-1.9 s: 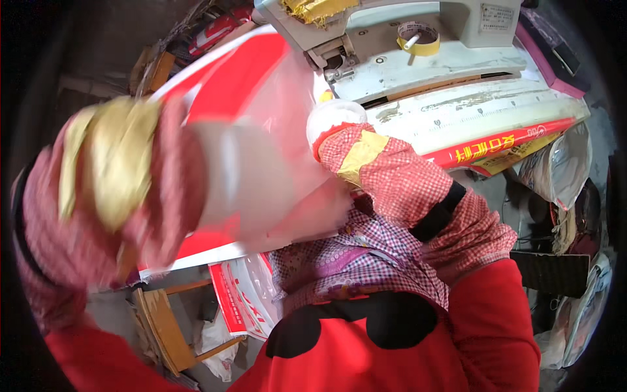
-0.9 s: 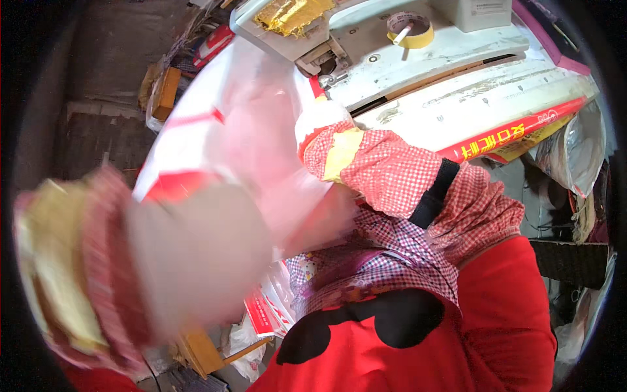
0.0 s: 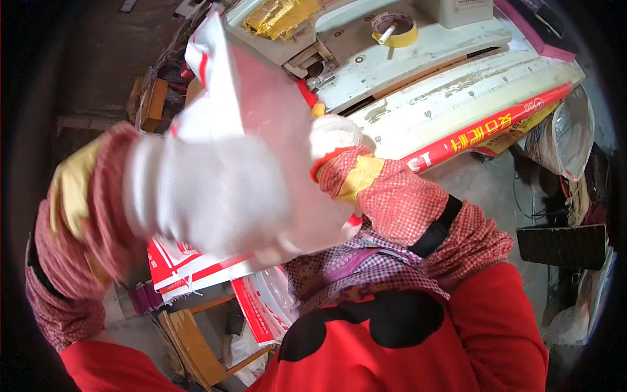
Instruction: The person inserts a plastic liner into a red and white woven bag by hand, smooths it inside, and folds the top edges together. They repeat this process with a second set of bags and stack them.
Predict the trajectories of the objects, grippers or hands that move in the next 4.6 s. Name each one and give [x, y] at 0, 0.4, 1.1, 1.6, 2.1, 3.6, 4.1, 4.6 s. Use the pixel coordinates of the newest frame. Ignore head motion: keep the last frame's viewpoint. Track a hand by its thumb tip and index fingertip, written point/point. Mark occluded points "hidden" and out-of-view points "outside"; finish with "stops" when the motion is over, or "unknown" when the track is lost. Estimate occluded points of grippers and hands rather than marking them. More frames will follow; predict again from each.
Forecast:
red and white woven bag with liner: [245, 118] [207, 113] [164, 131] [172, 251] [181, 255] [286, 304] [267, 329] [267, 329]
red and white woven bag with liner: [201, 276] [201, 276] [201, 276] [201, 276] [201, 276] [201, 276] [201, 276] [180, 237]
left hand: [270, 225]/[277, 203] [319, 176]/[321, 167] [95, 207]/[89, 194] [194, 276]/[200, 266] [203, 284]/[211, 271] [348, 346]/[349, 347] [260, 317]/[251, 318] [284, 204]/[270, 195]
right hand: [328, 139]/[336, 140] [317, 120]/[319, 117] [244, 149]/[249, 141] [248, 310]/[241, 305] [268, 161]/[269, 155] [278, 235]/[278, 232] [283, 298]/[278, 293] [293, 240]/[296, 245]

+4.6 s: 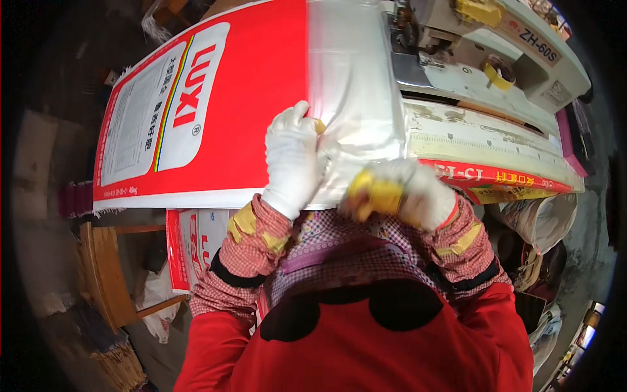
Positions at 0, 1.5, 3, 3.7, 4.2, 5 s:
red and white woven bag with liner: [211, 113] [193, 102] [235, 106] [255, 128] [288, 158] [354, 113]
left hand: [325, 144]/[314, 126] [261, 259]/[259, 258] unknown
right hand: [367, 187]/[360, 194] [284, 45]/[277, 52] [288, 213]/[277, 208] [383, 120]/[377, 102] [362, 113]/[362, 108] [437, 214]/[429, 198]

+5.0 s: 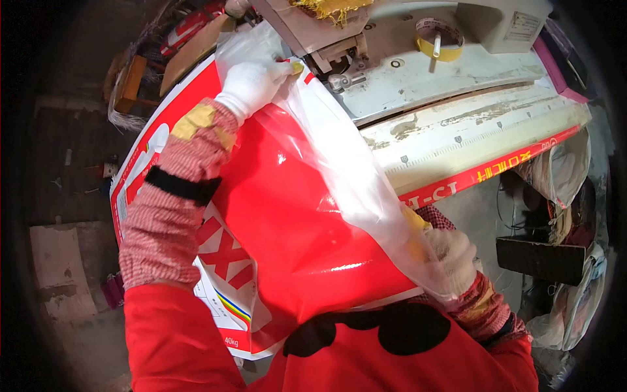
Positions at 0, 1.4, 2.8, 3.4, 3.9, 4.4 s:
red and white woven bag with liner: [274, 211] [248, 171] [219, 159] [229, 156] [242, 147] [226, 115]
left hand: [283, 73]/[289, 68] [269, 316]/[217, 276] [308, 319]/[311, 302] [297, 319]/[277, 301] [322, 200]/[341, 192] [359, 232]/[354, 231]
right hand: [406, 263]/[395, 246] [335, 115]/[325, 110] [306, 125]/[309, 127] [302, 153]/[299, 145] [316, 145]/[325, 147] [322, 124]/[327, 115]

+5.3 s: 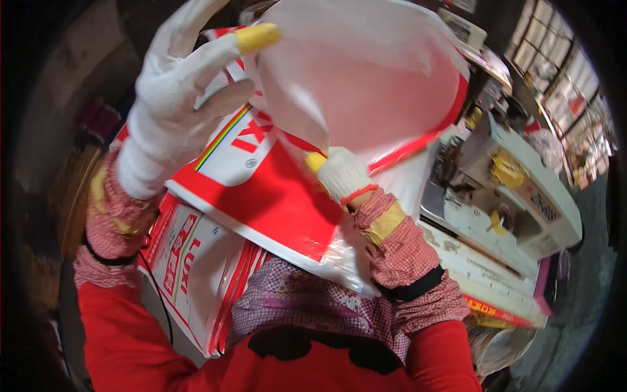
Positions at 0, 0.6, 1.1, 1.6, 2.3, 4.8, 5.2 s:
red and white woven bag with liner: [338, 88] [207, 185] [156, 260] [198, 267] [208, 299] stops
left hand: [249, 64]/[244, 28] [172, 206]/[188, 205] [187, 341]/[191, 343] [209, 347]/[212, 346] [209, 233]/[205, 225] [385, 137]/[393, 128] [375, 123]/[376, 120]
right hand: [310, 176]/[318, 175] [433, 214]/[391, 202] [220, 216]/[225, 219] [262, 217]/[264, 213] [265, 298]/[266, 301] [343, 145]/[344, 130] [314, 179]/[312, 156]

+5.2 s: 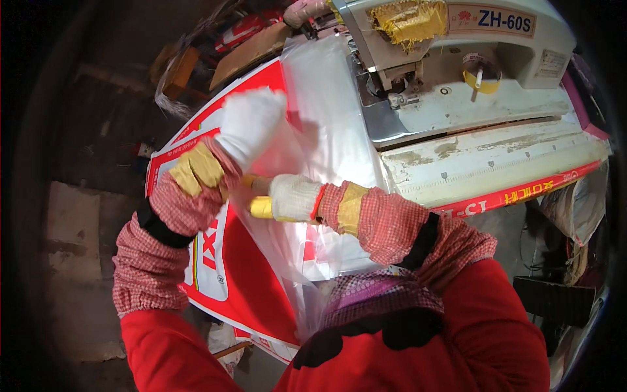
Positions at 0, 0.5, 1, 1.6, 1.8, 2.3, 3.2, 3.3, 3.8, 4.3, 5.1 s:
red and white woven bag with liner: [240, 230] [224, 191] [252, 205] [250, 218] [297, 223] [310, 217] [293, 170] [291, 179] [278, 165] [267, 138] [270, 128]
left hand: [269, 112]/[270, 107] [213, 15]/[213, 14] outside/[203, 3] [228, 8]/[225, 11] [307, 37]/[304, 39] [351, 83]/[354, 80] [331, 53]/[328, 49] [380, 96]/[379, 91] [289, 219]/[271, 195] [385, 270]/[376, 260] [353, 300]/[348, 296]
right hand: [254, 209]/[249, 185] [259, 287]/[251, 279] [385, 187]/[406, 147] [338, 213]/[334, 194] [378, 234]/[368, 201] [438, 259]/[442, 236] [378, 119]/[379, 116] [381, 116]/[380, 113] [378, 116]/[370, 114] [356, 178]/[353, 166] [369, 163]/[366, 157]

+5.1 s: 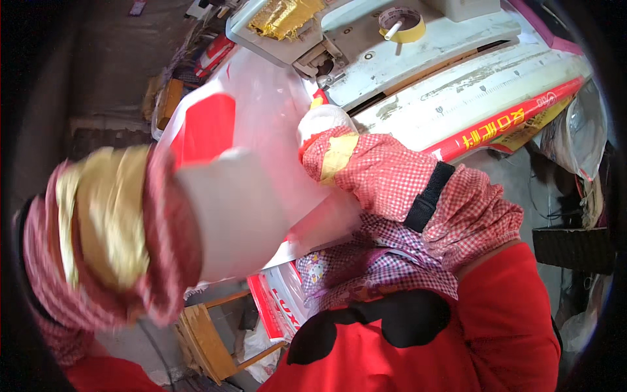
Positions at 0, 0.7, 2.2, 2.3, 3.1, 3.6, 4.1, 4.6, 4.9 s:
red and white woven bag with liner: [240, 137] [243, 149] [178, 201] [179, 206] [268, 321] [284, 307] [250, 299] stops
left hand: [294, 267]/[289, 264] [265, 179]/[259, 160] [176, 264]/[156, 267] [183, 262]/[173, 261] [346, 357]/[349, 356] [345, 350]/[347, 351] [267, 305]/[257, 302] [291, 185]/[286, 180] [299, 183]/[279, 173]
right hand: [325, 144]/[323, 140] [313, 149]/[313, 142] [219, 287]/[216, 274] [224, 280]/[224, 268] [278, 259]/[287, 250] [292, 255]/[293, 247] [303, 295]/[295, 294] [311, 173]/[312, 181] [293, 127]/[291, 127]

